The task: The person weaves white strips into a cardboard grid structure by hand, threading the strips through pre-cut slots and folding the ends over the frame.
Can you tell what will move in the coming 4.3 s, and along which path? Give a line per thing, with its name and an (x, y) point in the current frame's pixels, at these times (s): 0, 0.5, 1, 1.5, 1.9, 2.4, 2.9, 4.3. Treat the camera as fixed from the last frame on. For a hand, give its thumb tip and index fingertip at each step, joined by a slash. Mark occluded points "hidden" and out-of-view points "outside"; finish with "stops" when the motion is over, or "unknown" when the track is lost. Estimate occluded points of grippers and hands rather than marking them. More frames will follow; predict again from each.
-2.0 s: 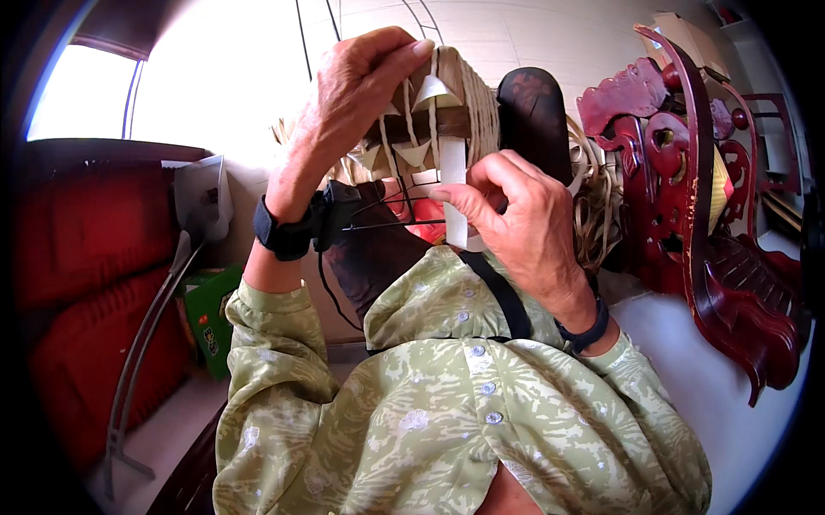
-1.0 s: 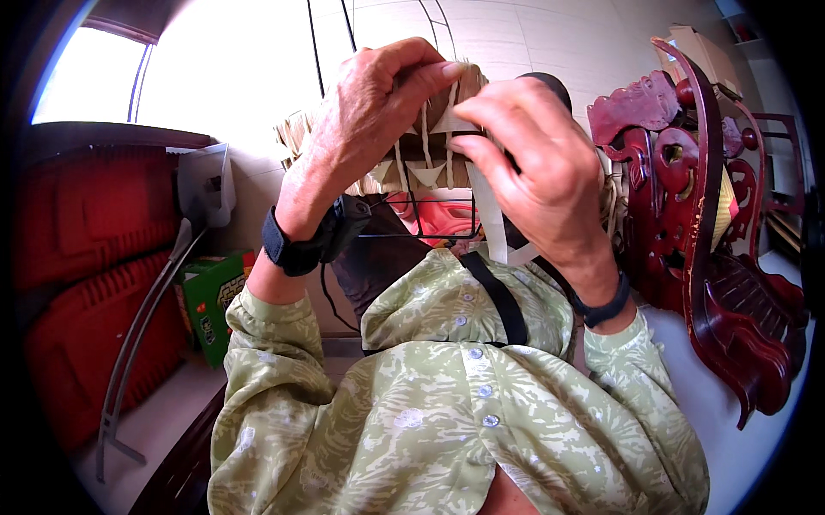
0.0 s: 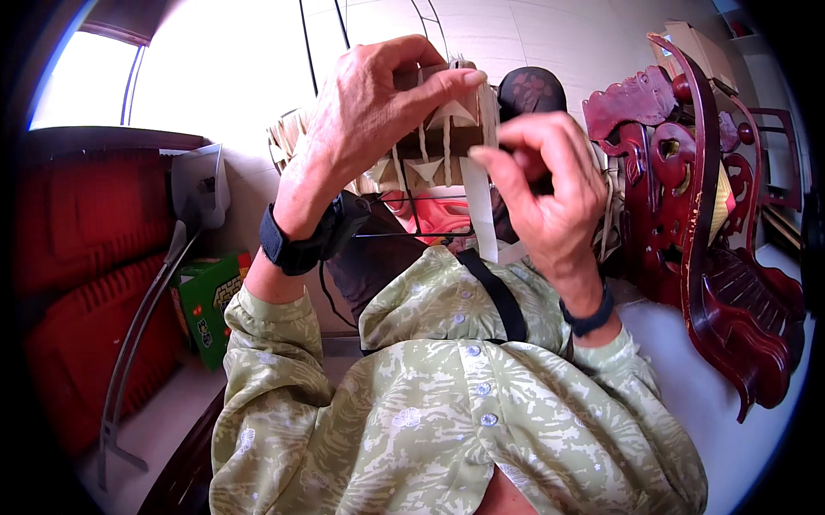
woven tan basket on black wire frame: (419, 144) (425, 135) (423, 109) (429, 250) (410, 280) (444, 266) (435, 264) (430, 241)
long white paper strip: (482, 212) (493, 214) (458, 199) (446, 344) (461, 348) (441, 354) (492, 396) (454, 495)
left hand: (471, 76)/(441, 80) (472, 71)/(444, 77) (334, 5)/(375, 54) (292, 185)/(303, 214) (289, 252)/(315, 271) (312, 237)/(294, 211) (447, 388)/(420, 346) (417, 323)/(386, 328)
right hand: (470, 155)/(509, 142) (492, 197)/(502, 211) (470, 208)/(478, 201) (482, 336)/(493, 326) (474, 327)/(482, 312) (453, 362)/(464, 336) (505, 425)/(507, 413) (452, 287)/(431, 272)

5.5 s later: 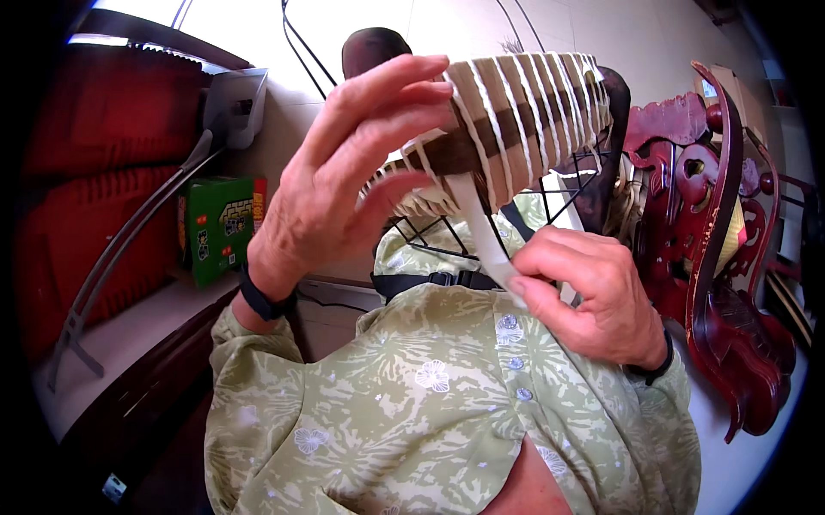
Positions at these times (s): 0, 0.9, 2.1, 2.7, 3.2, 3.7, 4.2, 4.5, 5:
woven tan basket on black wire frame: (490, 135) (487, 129) (533, 96) (552, 87) stops
long white paper strip: (496, 261) (525, 255) (587, 288) (609, 98) (556, 60) (543, 48) (572, 86) (561, 122) (503, 92)
left hand: (433, 176)/(437, 108) (416, 124)/(426, 113) (519, 163)/(536, 131) (523, 117)/(540, 91) (524, 131)/(507, 102) (518, 130)/(510, 110) (510, 125)/(507, 85) (508, 58)/outside (518, 69)/(502, 59)
right hand: (520, 282)/(529, 278) (506, 217)/(515, 231) (619, 383)/(578, 326) (637, 165)/(620, 179) (576, 90)/(560, 97) (569, 73)/(542, 79) (593, 67)/(544, 79) (566, 104)/(530, 136) (535, 102)/(552, 90)

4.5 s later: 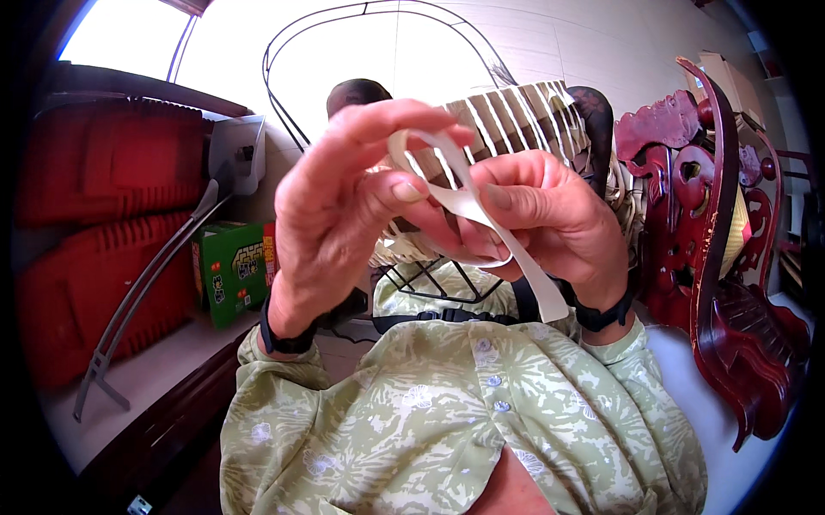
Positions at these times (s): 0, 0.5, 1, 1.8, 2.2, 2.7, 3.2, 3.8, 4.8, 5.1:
woven tan basket on black wire frame: (487, 139) (487, 139) (487, 139) (488, 175) (495, 190) (487, 202) (482, 207) (475, 200) stops
long white paper strip: (480, 209) (434, 176) (458, 200) (476, 261) (469, 286) (469, 294) (466, 300) (462, 304) (456, 296) (458, 290)
left hand: (408, 172)/(415, 87) (447, 151)/(434, 139) (414, 108)/(436, 115) (417, 187)/(411, 168) (408, 235)/(401, 220) (423, 237)/(410, 220) (422, 239)/(412, 226) (419, 261)/(405, 227) (422, 247)/(409, 225) (424, 250)/(412, 228)
right hand: (489, 185)/(461, 217) (467, 180)/(482, 165) (447, 159)/(450, 167) (480, 249)/(492, 253) (473, 271)/(484, 274) (486, 286)/(491, 287) (473, 280)/(488, 287) (466, 273)/(477, 285) (449, 265)/(463, 269) (470, 294)/(481, 299)

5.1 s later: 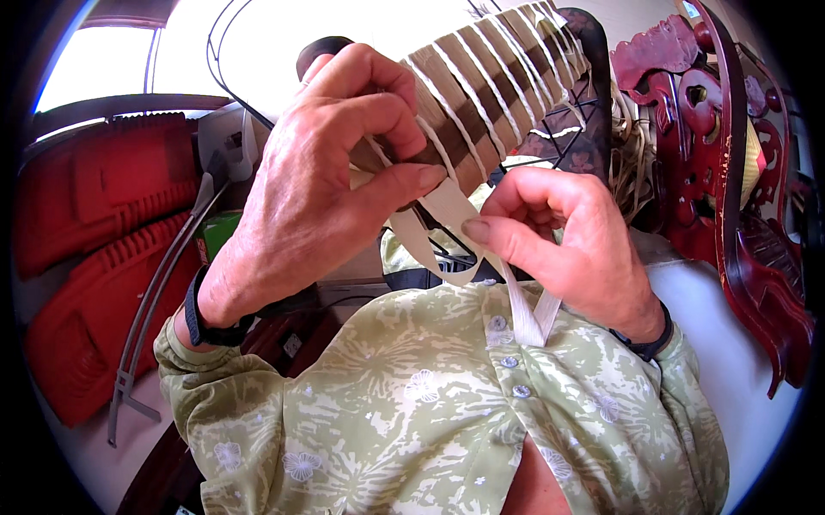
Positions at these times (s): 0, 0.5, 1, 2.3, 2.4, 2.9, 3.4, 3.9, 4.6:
woven tan basket on black wire frame: (464, 116) (444, 118) (450, 112) (437, 136) (439, 134) (472, 122) outside outside outside
long white paper strip: (464, 225) (444, 230) (443, 234) (437, 243) (438, 245) (459, 281) (443, 200) outside outside
left hand: (417, 183)/(398, 160) (366, 139)/(376, 113) (382, 163)/(365, 146) (353, 43)/(340, 42) (342, 55)/(335, 52) (429, 96)/(391, 101) (328, 23)/outside outside outside
right hand: (479, 229)/(494, 235) (451, 203)/(474, 215) (451, 189)/(462, 181) (427, 79)/(416, 62) (428, 82)/(418, 66) (449, 95)/(418, 69) (705, 42)/(692, 10) (663, 86)/(675, 69) (563, 46)/(583, 9)

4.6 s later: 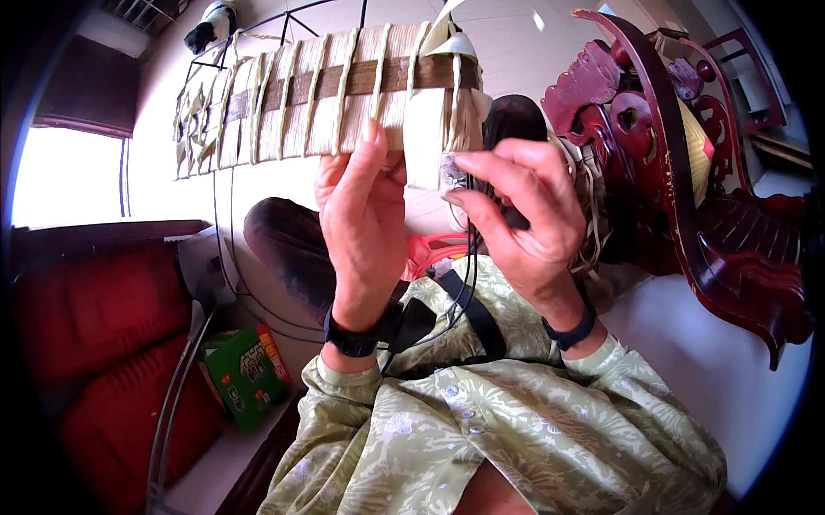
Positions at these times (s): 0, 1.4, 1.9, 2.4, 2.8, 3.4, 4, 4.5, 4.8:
woven tan basket on black wire frame: (335, 103) (239, 169) (291, 140) (342, 160) (329, 183) (333, 178) (334, 173) (333, 168) (324, 168)
long white paper strip: (425, 148) (461, 300) (471, 267) (490, 237) (454, 242) (439, 245) (430, 250) (430, 250) (430, 243)
left hand: (366, 134)/(377, 120) (264, 254)/(279, 238) (349, 224)/(360, 232) (411, 207)/(453, 209) (271, 292)/(285, 256) (347, 136)/(346, 124) (355, 139)/(351, 125) (386, 181)/(335, 133) (384, 171)/(355, 156)
right hand: (460, 190)/(466, 159) (568, 385)/(551, 365) (504, 6)/(462, 7) (419, 9)/(414, 35) (335, 70)/(336, 81) (434, 220)/(461, 203) (428, 254)/(447, 254) (459, 197)/(460, 185) (456, 165)/(446, 151)

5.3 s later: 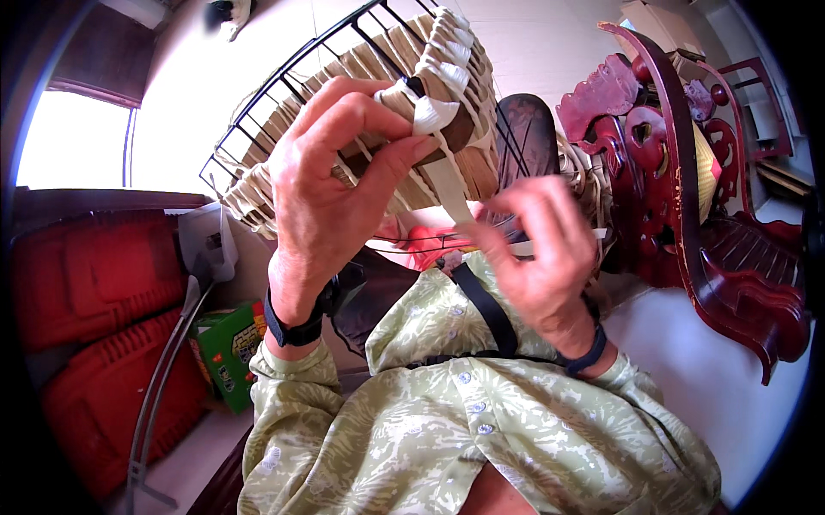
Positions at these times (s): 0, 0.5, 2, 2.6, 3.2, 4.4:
woven tan basket on black wire frame: (361, 139) (377, 123) (384, 90) (425, 116) (469, 114) (447, 110)
long white paper strip: (462, 216) (443, 228) (726, 106) (625, 64) (569, 51) (526, 66)
left hand: (413, 148)/(397, 131) (420, 157)/(402, 135) outside (485, 30)/(475, 18) (579, 71)/(524, 60) (494, 12)/outside
right hand: (465, 217)/(498, 204) (439, 245)/(447, 227) (767, 192)/(713, 173) (670, 103)/(648, 68) (591, 8)/(584, 14) (555, 74)/(564, 57)

